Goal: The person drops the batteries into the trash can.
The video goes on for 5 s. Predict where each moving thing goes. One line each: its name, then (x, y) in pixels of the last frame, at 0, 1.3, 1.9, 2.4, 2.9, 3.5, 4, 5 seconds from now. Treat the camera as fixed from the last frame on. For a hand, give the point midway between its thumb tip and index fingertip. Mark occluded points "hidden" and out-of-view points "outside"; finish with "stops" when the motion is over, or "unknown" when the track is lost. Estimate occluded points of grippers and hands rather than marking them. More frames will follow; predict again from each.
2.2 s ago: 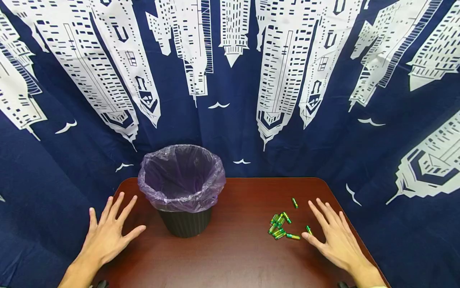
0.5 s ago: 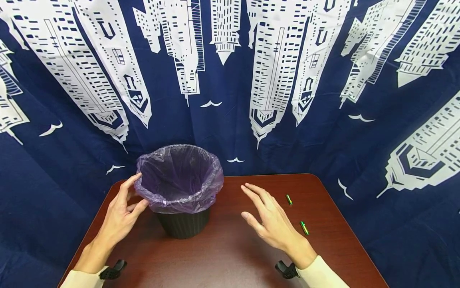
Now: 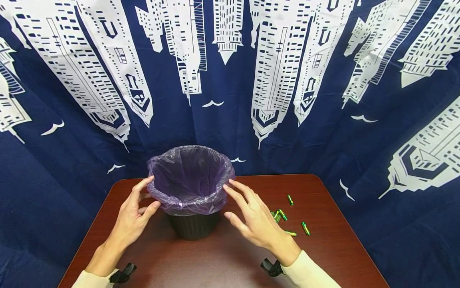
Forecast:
black trash can with purple liner: (191, 191) (213, 196) stops
left hand: (161, 190) (183, 190) (192, 177) stops
right hand: (230, 199) (251, 196) (250, 196) (250, 197) (257, 197) (275, 195) (294, 202) (310, 220)

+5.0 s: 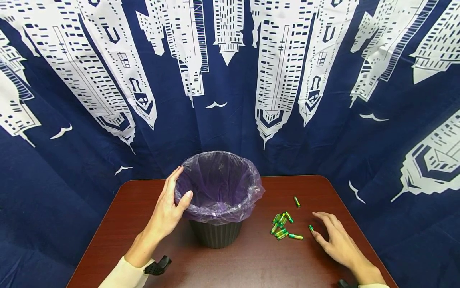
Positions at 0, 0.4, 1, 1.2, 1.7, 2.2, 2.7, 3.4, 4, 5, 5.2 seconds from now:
green and gold battery: (312, 230) (312, 230) (312, 230) (312, 232) (309, 233) (307, 227) (297, 211) (277, 191) (258, 172) (233, 157) (230, 157)
right hand: (317, 223) (318, 229) (313, 228) (313, 229) (313, 231) (314, 225) (305, 208) (286, 188) (269, 169) (242, 156) (239, 155)

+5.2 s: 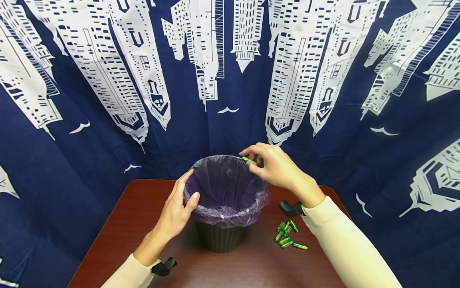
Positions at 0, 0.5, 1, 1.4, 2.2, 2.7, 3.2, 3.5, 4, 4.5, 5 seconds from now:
green and gold battery: (248, 160) (238, 159) (229, 158) (224, 158) hidden hidden hidden hidden hidden hidden hidden
right hand: (250, 160) (240, 158) (231, 159) (227, 159) (229, 159) (236, 158) (247, 159) (257, 158) (274, 161) (283, 172) (288, 183)

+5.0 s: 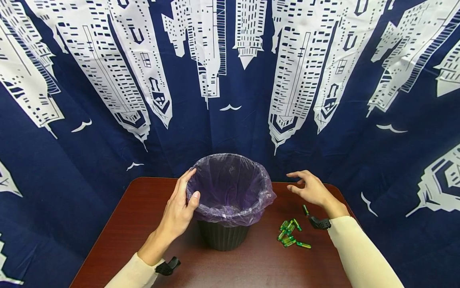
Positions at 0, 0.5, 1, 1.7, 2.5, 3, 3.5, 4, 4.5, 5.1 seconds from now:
green and gold battery: (305, 210) (305, 210) (305, 210) (306, 209) (305, 209) (305, 207) (303, 200) (299, 193) (292, 183) (282, 174)
right hand: (292, 182) (298, 194) (305, 203) (307, 208) (310, 210) (309, 208) (305, 200) (303, 193) (297, 184) (287, 174)

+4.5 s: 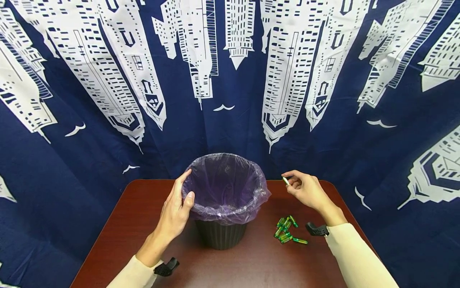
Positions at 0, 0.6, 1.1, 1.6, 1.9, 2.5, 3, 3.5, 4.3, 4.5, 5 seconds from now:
green and gold battery: (286, 181) (276, 171) (264, 163) (245, 160) (234, 158) (225, 190) hidden hidden hidden hidden hidden
right hand: (291, 182) (280, 172) (269, 163) (249, 160) (238, 158) (229, 159) (234, 158) (247, 160) (273, 169) (278, 174) (288, 188)

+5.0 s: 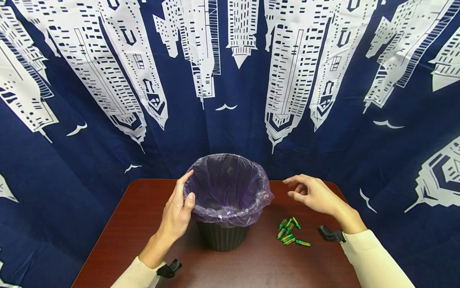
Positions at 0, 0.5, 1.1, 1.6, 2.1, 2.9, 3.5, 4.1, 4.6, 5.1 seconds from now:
green and gold battery: (296, 223) (296, 223) (296, 223) (296, 223) (297, 221) (298, 220) (300, 213) (294, 202) (287, 189) (279, 176)
right hand: (291, 190) (294, 204) (298, 219) (298, 224) (300, 223) (302, 222) (304, 215) (298, 203) (291, 191) (284, 177)

